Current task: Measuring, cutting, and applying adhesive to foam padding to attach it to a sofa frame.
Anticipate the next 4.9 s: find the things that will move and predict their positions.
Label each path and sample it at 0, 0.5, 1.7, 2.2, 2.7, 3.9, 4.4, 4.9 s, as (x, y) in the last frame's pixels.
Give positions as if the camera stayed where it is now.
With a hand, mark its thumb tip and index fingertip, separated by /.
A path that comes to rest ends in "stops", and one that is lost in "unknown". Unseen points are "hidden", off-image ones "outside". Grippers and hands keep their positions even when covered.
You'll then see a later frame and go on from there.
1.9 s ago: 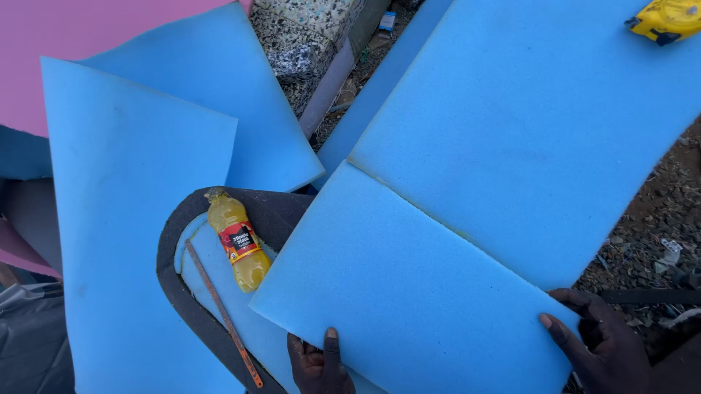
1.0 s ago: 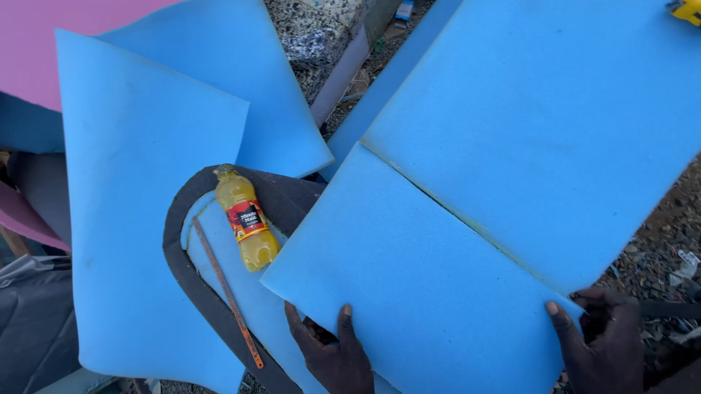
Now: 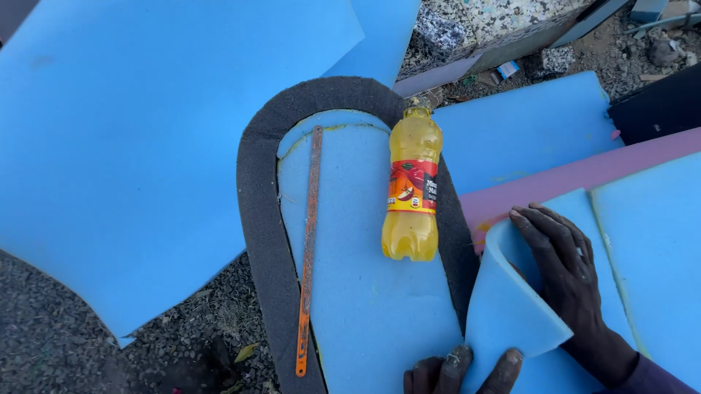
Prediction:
small blue foam sheet: (553, 306) (526, 285) (518, 299) (515, 315) (527, 342) (527, 342) (527, 342) (479, 349)
orange hacksaw blade: (309, 252) (309, 252) (309, 252) (309, 252) (309, 252) (295, 215) (399, 297) (473, 355)
left hand: (517, 366)/(511, 351) (531, 240)/(526, 241) (512, 213)/(515, 219) (537, 267)/(527, 231) (535, 265)/(520, 223) (290, 297)/(270, 282) unknown
right hand: (510, 259)/(515, 217) (540, 241)/(555, 211) (529, 259)/(541, 215) (524, 265)/(529, 215) (593, 196)/(583, 193) (461, 331)/(482, 254) outside outside

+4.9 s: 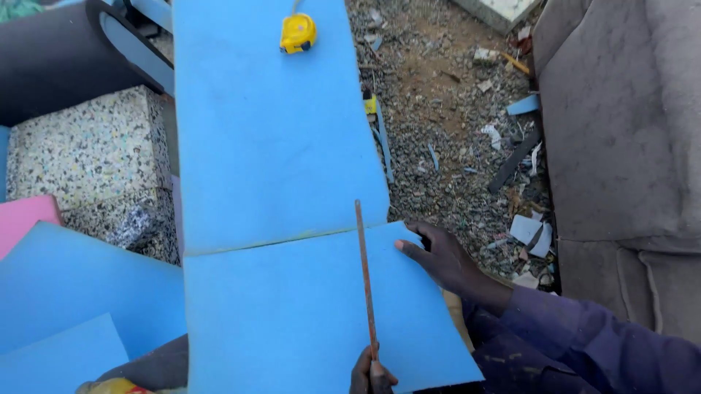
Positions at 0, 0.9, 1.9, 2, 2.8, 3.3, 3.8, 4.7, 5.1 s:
small blue foam sheet: (318, 317) (319, 304) (319, 304) (319, 304) (302, 314) (315, 275) (302, 346) (301, 335) (301, 335)
orange hacksaw blade: (366, 279) hidden outside outside outside outside (284, 329) (290, 332) (308, 336)
Minute Maid bottle of yellow glue: (115, 387) outside outside stops
left hand: (376, 358)/(372, 344) (153, 377)/outside outside outside outside outside (378, 347)/(375, 350) (361, 339)/(357, 334) (372, 328)/(370, 324)
right hand: (398, 244)/(402, 221) (348, 298)/(336, 292) outside/(298, 354) outside/(252, 369) (253, 344)/(256, 335) (249, 269)/(256, 271) (275, 381)/(251, 384) (246, 354)/(215, 355) (264, 366)/(243, 357)

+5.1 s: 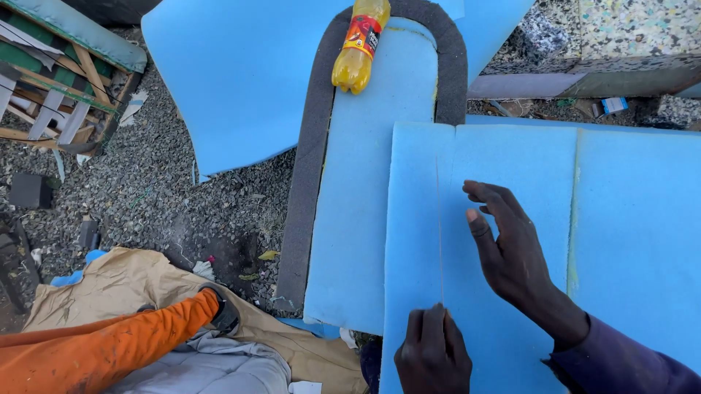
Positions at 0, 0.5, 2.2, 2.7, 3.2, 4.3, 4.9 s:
small blue foam sheet: (482, 263) (482, 263) (482, 263) (482, 263) (482, 263) (500, 248) (502, 248)
orange hacksaw blade: (439, 235) (452, 166) hidden hidden (401, 156) outside (390, 225)
long blue foam offcut: hidden hidden hidden hidden (408, 207) (282, 393) (327, 364)
left hand: (446, 314)/(446, 311) (447, 239)/(449, 247) unknown
right hand: (470, 215)/(465, 183) (475, 161)/(468, 135) (445, 168)/(429, 132) (437, 158)/(426, 122) (453, 175)/(452, 140) (464, 244)/(475, 188) (445, 249)/(450, 200)

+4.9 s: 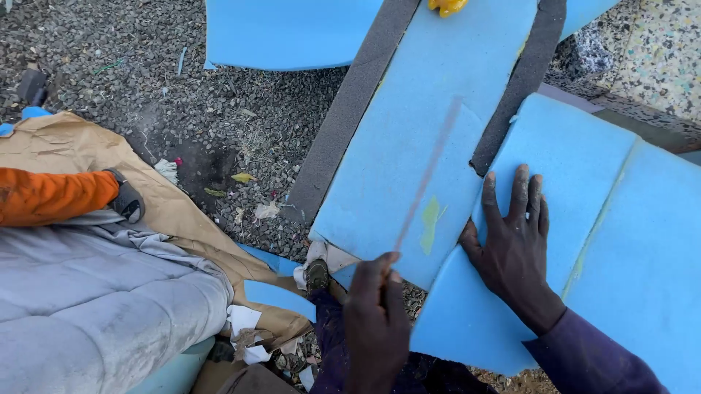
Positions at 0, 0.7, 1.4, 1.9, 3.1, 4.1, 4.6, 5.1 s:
small blue foam sheet: (537, 235) (538, 236) (550, 231) (546, 232) (512, 235) (524, 232) stops
orange hacksaw blade: (427, 181) (450, 232) (471, 241) (402, 231) (388, 148) (308, 167) (462, 242) (598, 357)
left hand: (394, 274)/(398, 256) (447, 304)/(414, 279) (443, 315)/(437, 300) (414, 308)/(405, 303) (319, 203)/(341, 191) (262, 205)/(273, 190) (376, 253)/(381, 246) (524, 323)/(527, 318)
right hand: (465, 223)/(491, 176) (473, 219)/(493, 175) (453, 232)/(477, 191) (438, 259)/(471, 210) (505, 136)/(524, 102) (482, 199)/(521, 173) (507, 362)/(522, 378) (575, 341)/(556, 345)

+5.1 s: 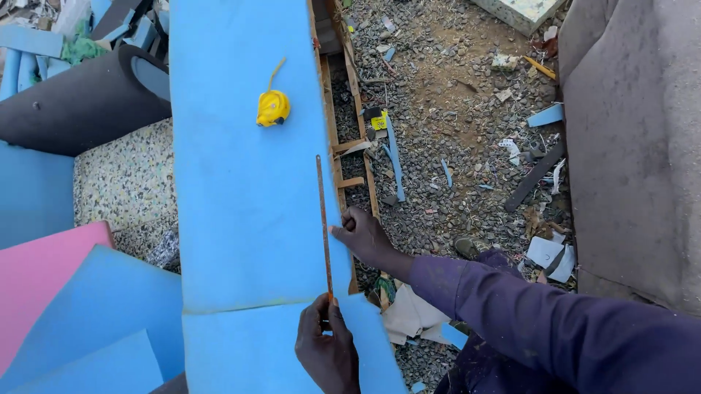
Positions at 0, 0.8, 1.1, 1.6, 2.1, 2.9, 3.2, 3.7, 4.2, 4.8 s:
orange hacksaw blade: (324, 230) (318, 96) (320, 77) (320, 158) (321, 142) (328, 216) (324, 174) (338, 244) (348, 281) (351, 282)
thin blue foam strip: hidden hidden hidden hidden hidden (334, 164) (333, 153) (353, 174) (367, 189) (373, 213)
left hand: (332, 303)/(329, 295) (311, 147)/(314, 147) (313, 133)/(316, 135) (327, 213)/(326, 212) (324, 192)/(324, 190) (333, 271)/(332, 265) (329, 209)/(331, 211) (342, 299)/(338, 292) (353, 334)/(349, 327) (354, 332)/(350, 324)
right hand: (331, 226)/(344, 227) (328, 103)/(330, 111) (328, 101)/(327, 107) (324, 106)/(325, 113) (326, 103)/(328, 111) (341, 104)/(344, 114) (329, 153)/(336, 155) (350, 164)/(359, 170) (362, 202)/(364, 204) (368, 248)/(376, 249)

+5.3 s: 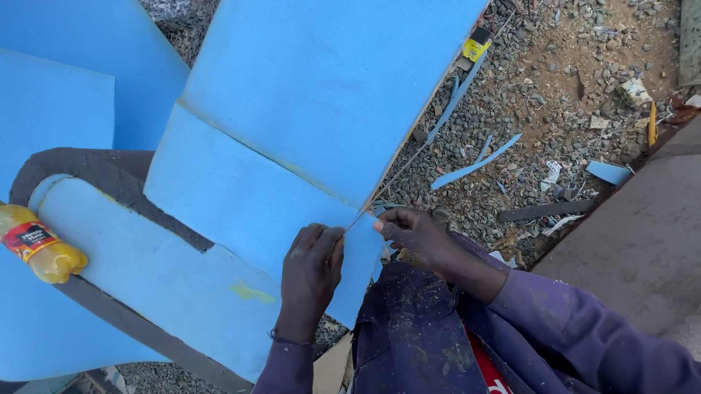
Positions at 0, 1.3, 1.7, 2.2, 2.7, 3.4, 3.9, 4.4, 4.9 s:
orange hacksaw blade: (378, 195) (319, 296) (288, 337) (303, 243) (312, 100) outside outside outside outside
short wide blue foam offcut: (361, 268) (341, 286) (390, 240) (455, 162) (455, 162) hidden hidden hidden hidden
left hand: (342, 242)/(344, 234) (284, 361)/(282, 351) outside (337, 307)/(335, 293) (362, 198)/(365, 179) outside outside outside outside
right hand: (378, 222)/(375, 221) (396, 230)/(396, 237) (459, 203)/(455, 200) (537, 192)/(536, 188) (587, 163)/(576, 161) (626, 20)/(625, 44) outside outside outside

